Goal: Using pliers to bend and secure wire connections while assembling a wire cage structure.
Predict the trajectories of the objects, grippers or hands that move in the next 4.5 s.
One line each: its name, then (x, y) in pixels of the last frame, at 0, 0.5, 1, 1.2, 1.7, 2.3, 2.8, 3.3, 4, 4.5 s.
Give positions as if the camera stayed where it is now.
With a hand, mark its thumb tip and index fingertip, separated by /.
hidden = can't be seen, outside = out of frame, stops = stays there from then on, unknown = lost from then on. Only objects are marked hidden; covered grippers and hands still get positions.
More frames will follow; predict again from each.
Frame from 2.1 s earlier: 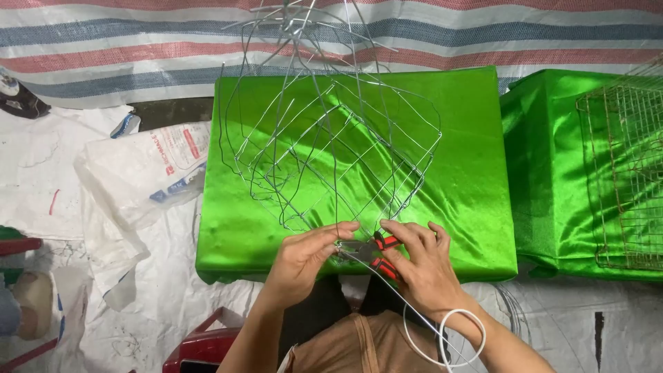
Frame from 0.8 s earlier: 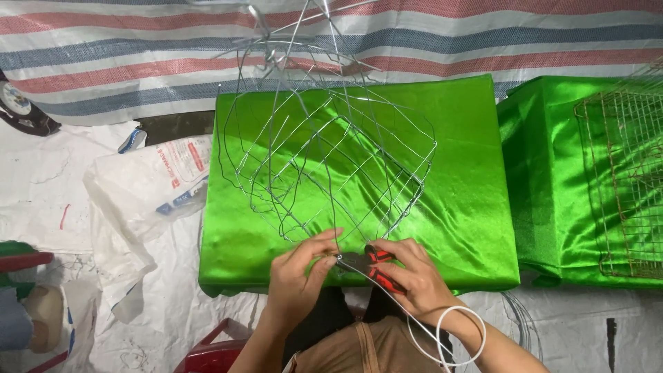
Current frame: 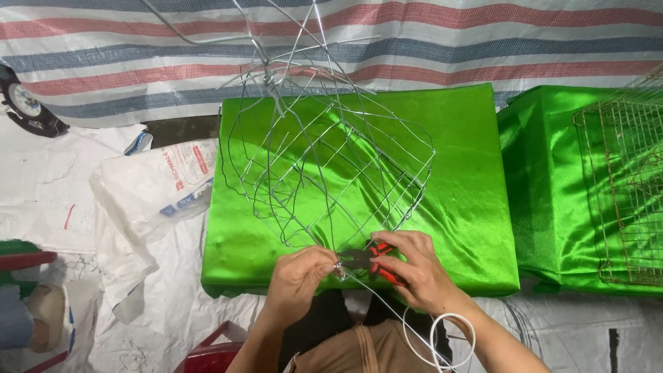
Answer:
silver wire cage frame: (323, 150) (328, 161) (333, 161) (336, 161) (346, 163) (347, 164) (347, 161) (334, 171) (330, 174) (334, 170)
red-handled pliers: (377, 260) (387, 261) (385, 255) (384, 255) (387, 258) (385, 258) (383, 257) (497, 214) (479, 262) (479, 262)
long thin wire strand: (406, 323) (405, 330) (404, 332) (404, 331) (407, 333) (415, 323) (426, 313) (473, 317) (472, 297) (434, 201)
left hand: (330, 264)/(336, 273) (334, 273)/(337, 280) (334, 274)/(337, 284) (335, 277)/(339, 284) (339, 280)/(341, 288) (341, 282)/(343, 289) (339, 273)/(343, 275) (320, 256)/(329, 269) (300, 241)/(307, 252) (306, 254)/(317, 249)
right hand: (388, 272)/(374, 256) (418, 264)/(393, 253) (403, 257)/(401, 250) (416, 254)/(391, 248) (420, 251)/(400, 251) (412, 251)/(419, 250) (415, 248)/(410, 251) (487, 230)/(495, 225) (423, 290)/(411, 300) (406, 204)/(411, 201)

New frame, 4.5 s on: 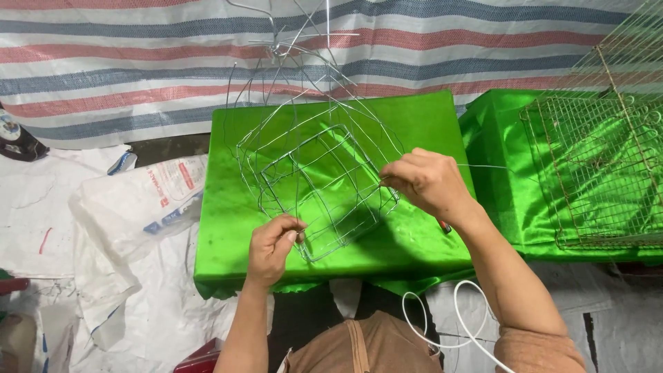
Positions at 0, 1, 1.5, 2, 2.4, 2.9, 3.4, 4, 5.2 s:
silver wire cage frame: (316, 155) (314, 153) (310, 152) (309, 153) (310, 153) (309, 153) (304, 152) (313, 156) (294, 168)
long thin wire strand: (404, 175) (398, 167) (395, 172) (389, 170) (386, 169) (386, 169) (377, 171) (380, 173) (366, 186)
left hand: (294, 233)/(304, 228) (265, 217)/(275, 216) (263, 216)/(272, 214) (265, 213)/(275, 213) (263, 215)/(273, 211) (264, 213)/(272, 209) (344, 196)/(293, 208) (298, 183)/(244, 180) (356, 187)/(358, 185)
right hand: (380, 179)/(385, 176) (380, 170)/(380, 171) (378, 174)/(376, 173) (380, 170)/(373, 170) (383, 171)/(372, 172) (385, 169)/(370, 171) (388, 169)/(370, 171) (385, 171)/(370, 170) (372, 187)/(360, 187)

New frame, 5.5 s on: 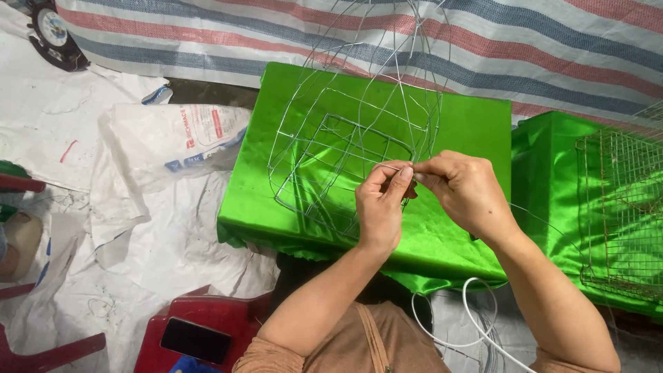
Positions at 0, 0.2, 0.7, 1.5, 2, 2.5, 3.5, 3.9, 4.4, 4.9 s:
long thin wire strand: (423, 172) (419, 174) (421, 178) (416, 175) (402, 165) (399, 154) (413, 158) (418, 153) (415, 162) (407, 170)
left hand: (409, 168)/(412, 170) (407, 171)/(413, 170) (300, 155)/(284, 156) (288, 136)/(298, 139) (281, 118)/(292, 128) (277, 110)/(287, 129) (336, 154)/(334, 145) (327, 152)/(325, 138) (375, 180)/(374, 169) (286, 132)/(294, 129)
right hand: (420, 173)/(411, 175) (414, 173)/(411, 177) (419, 179)/(422, 182) (416, 173)/(422, 188) (399, 161)/(406, 177) (397, 152)/(400, 166) (411, 155)/(413, 157) (416, 154)/(412, 153) (412, 162)/(409, 163) (406, 170)/(402, 173)

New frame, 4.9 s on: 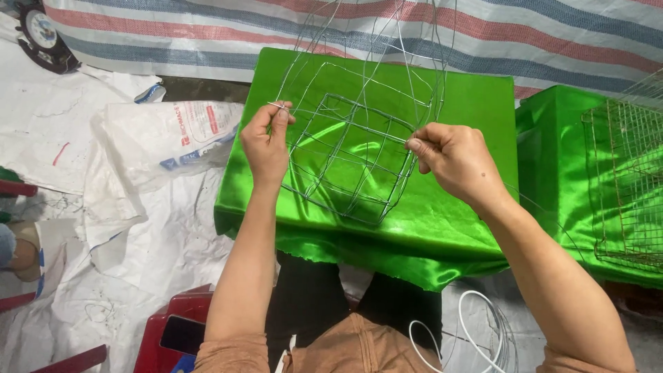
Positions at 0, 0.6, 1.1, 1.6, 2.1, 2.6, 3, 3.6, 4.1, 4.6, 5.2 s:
silver wire cage frame: (360, 119) (353, 126) (351, 122) (348, 123) (352, 123) (356, 124) (356, 128) (353, 134) (347, 141) (346, 138) (367, 123)
long thin wire strand: (412, 143) (415, 154) (411, 149) (413, 158) (419, 168) (412, 180) (416, 176) (417, 186) (477, 159) (455, 160) (456, 164)
left hand: (282, 109)/(290, 106) (352, 151)/(321, 123) (388, 174)/(384, 154) (401, 150)/(414, 146) (392, 156)/(399, 149) (384, 172)/(387, 171) (355, 181)/(359, 177) (320, 186)/(324, 181) (281, 191)/(287, 176) (263, 192)/(269, 168) (283, 144)/(292, 121)
right hand: (411, 142)/(407, 147) (418, 152)/(414, 163) (412, 147)/(409, 159) (413, 156)/(409, 168) (420, 170)/(416, 170) (406, 180)/(417, 169) (409, 177)/(414, 163) (424, 185)/(403, 182) (484, 158)/(485, 154) (457, 158)/(436, 139) (468, 168)/(448, 160)

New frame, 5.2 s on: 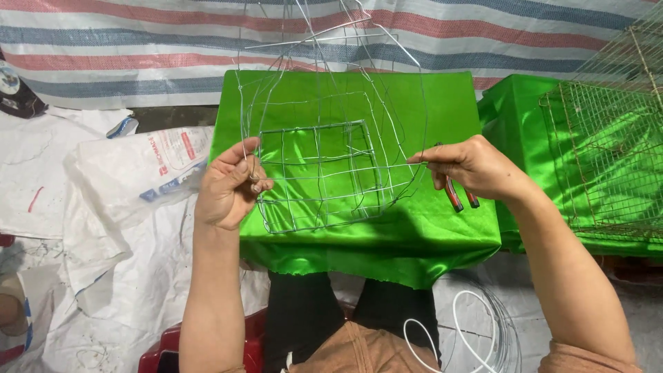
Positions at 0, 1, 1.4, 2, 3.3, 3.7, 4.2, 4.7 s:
silver wire cage frame: (329, 135) (330, 134) (326, 136) (311, 138) (293, 131) (294, 136) (294, 136) (282, 134)
long thin wire strand: (420, 164) (416, 161) (414, 166) (393, 187) (387, 193) (387, 197) (384, 195) (390, 157)
left hand: (249, 165)/(256, 141) (253, 168)/(253, 140) (249, 164)/(248, 137) (376, 232)/(360, 212) (367, 194)/(375, 188) (368, 194)/(375, 193) (367, 203)/(373, 209) (326, 215)/(334, 218)
right hand: (433, 166)/(413, 161) (428, 160)/(410, 155) (420, 166)/(413, 169) (393, 193)/(387, 194) (382, 194)/(386, 200) (386, 198)/(394, 207) (379, 201)/(391, 189) (388, 168)/(388, 156)

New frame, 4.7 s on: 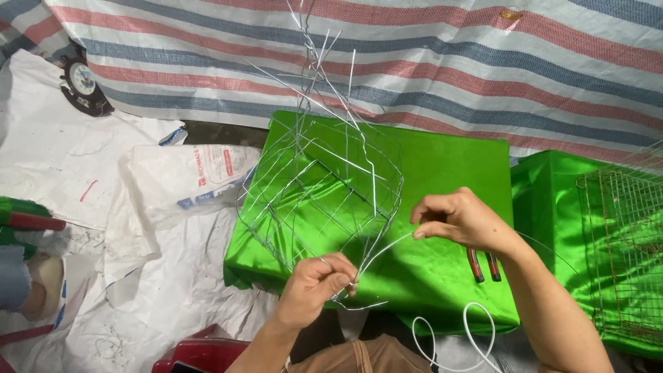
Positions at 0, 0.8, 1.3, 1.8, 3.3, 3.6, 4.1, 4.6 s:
silver wire cage frame: (321, 197) (308, 190) (319, 190) (320, 190) (323, 188) (324, 187) (328, 184) (329, 184)
long thin wire strand: (416, 232) (402, 207) (396, 222) (392, 230) (395, 219) (396, 217) (409, 212) (417, 196)
left hand: (350, 279)/(356, 283) (298, 266)/(304, 268) (266, 246)/(254, 214) (293, 255)/(269, 235) (258, 193)/(268, 173) (258, 198)/(268, 171) (276, 195)/(279, 165) (282, 179)/(288, 151)
right hand: (413, 240)/(415, 228) (400, 216)/(380, 170) (393, 227)/(386, 219) (390, 237)/(387, 227) (395, 223)/(392, 224) (399, 221)/(390, 223) (414, 217)/(392, 179) (419, 201)/(395, 184)

